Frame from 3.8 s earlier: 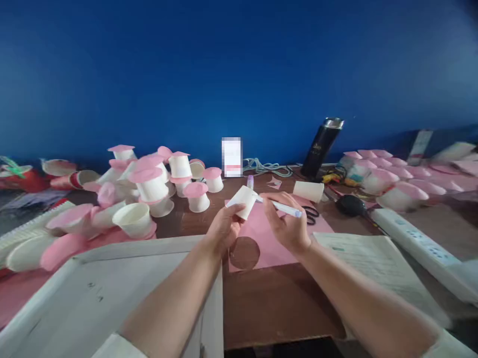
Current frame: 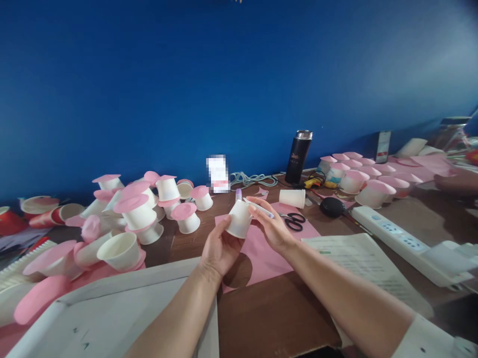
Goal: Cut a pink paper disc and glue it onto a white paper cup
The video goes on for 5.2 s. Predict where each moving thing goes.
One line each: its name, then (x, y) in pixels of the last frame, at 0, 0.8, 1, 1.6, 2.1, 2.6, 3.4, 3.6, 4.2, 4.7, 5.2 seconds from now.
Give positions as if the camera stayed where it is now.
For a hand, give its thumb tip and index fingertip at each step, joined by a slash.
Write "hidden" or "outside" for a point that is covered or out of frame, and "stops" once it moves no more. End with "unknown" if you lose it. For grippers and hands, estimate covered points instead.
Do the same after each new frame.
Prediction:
white paper cup: (240, 219) (232, 216) (233, 216) (233, 216) (232, 216) (234, 218) (232, 219) (232, 218) (230, 217) (233, 219) (236, 207)
white and lilac glue pen: (260, 209) (264, 215) (263, 215) (262, 217) (260, 220) (263, 217) (260, 218) (262, 219) (260, 210) (254, 218) (258, 210)
left hand: (230, 215)/(233, 212) (229, 216)/(227, 212) (229, 216)/(228, 212) (229, 216)/(229, 211) (228, 216)/(228, 212) (231, 217)/(231, 211) (226, 217)/(223, 215) (225, 217)/(222, 215) (221, 213)/(222, 211) (221, 213)/(227, 211) (233, 218)/(232, 216)
right hand: (252, 208)/(249, 199) (253, 214)/(247, 208) (252, 215)/(246, 208) (250, 216)/(245, 209) (247, 220)/(241, 215) (250, 216)/(243, 211) (248, 218)/(241, 212) (250, 217)/(243, 211) (251, 207)/(251, 201) (236, 228)/(239, 210) (245, 214)/(251, 200)

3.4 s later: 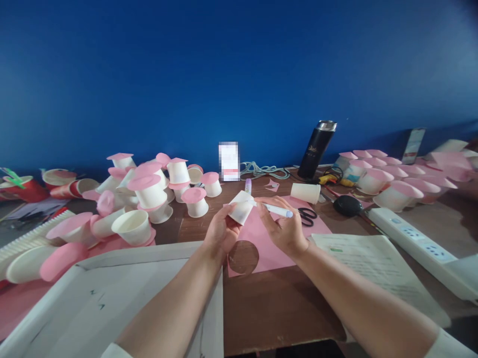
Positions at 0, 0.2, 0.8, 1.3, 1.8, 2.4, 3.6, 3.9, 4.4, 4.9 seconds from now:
white paper cup: (242, 207) (242, 206) (240, 205) (244, 207) (248, 195) (234, 192) (238, 194) (241, 194) stops
white and lilac glue pen: (274, 209) (276, 209) (273, 201) (266, 208) (270, 201) (270, 206) (263, 215) stops
right hand: (261, 207)/(254, 201) (263, 206)/(257, 200) (264, 197)/(263, 191) (248, 216)/(250, 198) (257, 203)/(263, 189) (263, 204)/(260, 192) (255, 215)/(248, 207) stops

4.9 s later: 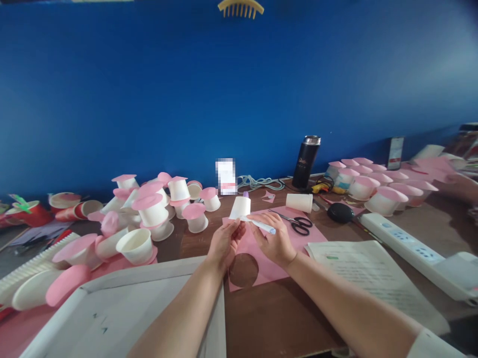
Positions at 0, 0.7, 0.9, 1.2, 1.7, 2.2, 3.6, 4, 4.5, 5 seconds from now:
white and lilac glue pen: (261, 226) (262, 223) (263, 222) (263, 222) (262, 222) (262, 223) (263, 222) (271, 218) (270, 224) (267, 227)
right hand: (252, 224)/(246, 219) (254, 223)/(248, 219) (255, 222)/(249, 218) (255, 223)/(250, 218) (254, 223)/(249, 219) (253, 223)/(249, 220) (253, 223)/(249, 219) (261, 216)/(255, 210) (257, 222)/(253, 216) (255, 224)/(248, 220)

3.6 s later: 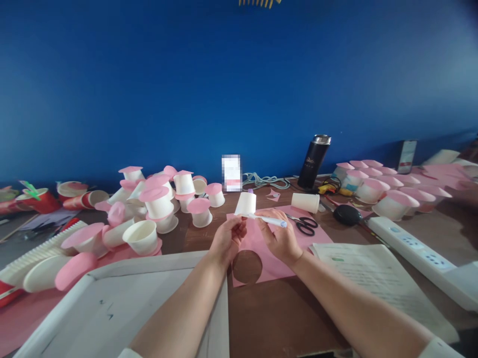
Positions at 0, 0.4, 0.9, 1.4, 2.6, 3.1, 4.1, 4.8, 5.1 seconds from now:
white paper cup: (246, 205) (244, 204) (243, 204) (249, 203) (249, 203) (258, 206) (250, 207) stops
white and lilac glue pen: (269, 220) (278, 216) (276, 222) (274, 225) (280, 210) (274, 214) (271, 218) stops
left hand: (240, 217)/(241, 217) (237, 216)/(239, 216) (235, 216)/(235, 215) (242, 213)/(241, 216) (241, 215)/(240, 215) (256, 221)/(256, 220) (250, 217)/(248, 218) stops
right hand: (259, 220)/(255, 216) (267, 214)/(262, 207) (264, 220)/(259, 214) (261, 222)/(255, 217) (270, 205)/(271, 199) (262, 210)/(262, 206) (262, 218)/(256, 214) stops

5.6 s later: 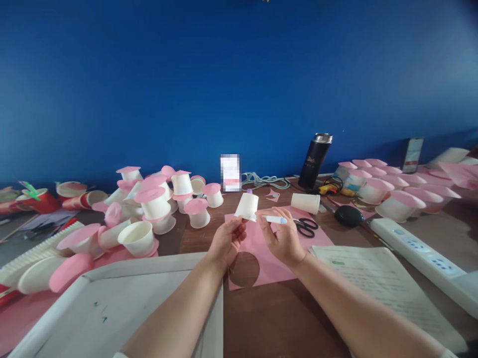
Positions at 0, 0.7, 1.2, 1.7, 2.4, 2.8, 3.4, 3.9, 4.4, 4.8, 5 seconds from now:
white and lilac glue pen: (272, 219) (272, 219) (273, 218) (281, 214) (270, 215) (282, 211) (272, 222) stops
left hand: (241, 218)/(241, 219) (240, 218)/(240, 219) (239, 219)/(240, 219) (239, 217)/(240, 219) (251, 220)/(252, 218) (246, 217)/(244, 219) (244, 216)/(241, 219) (245, 218)/(243, 220) stops
right hand: (261, 219)/(256, 217) (261, 220)/(256, 219) (261, 219)/(257, 219) (270, 208)/(267, 205) (257, 211)/(263, 211) (271, 209)/(268, 200) (260, 220)/(255, 216) stops

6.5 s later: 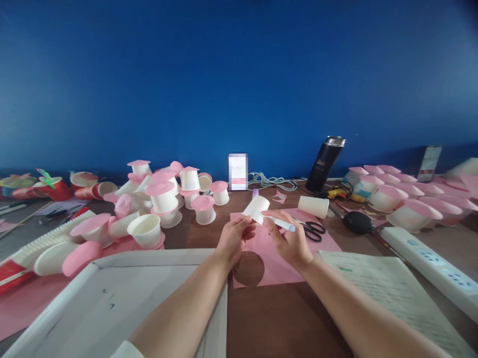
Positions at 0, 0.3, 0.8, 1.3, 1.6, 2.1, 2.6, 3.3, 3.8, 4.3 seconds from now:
white and lilac glue pen: (279, 223) (278, 223) (276, 224) (275, 224) (269, 229) (275, 225) (280, 224) stops
left hand: (254, 216)/(253, 219) (254, 217)/(254, 220) (256, 218)/(256, 222) (258, 220)/(257, 223) (262, 224)/(264, 226) (262, 224)/(261, 228) (257, 219)/(256, 224) (255, 218)/(254, 222) (254, 218)/(254, 222) (250, 218)/(250, 219)
right hand: (267, 220)/(263, 215) (267, 222)/(262, 216) (266, 223)/(261, 218) (265, 223)/(261, 218) (260, 228)/(254, 222) (263, 224)/(260, 222) (267, 221)/(266, 224) (269, 219)/(267, 218) stops

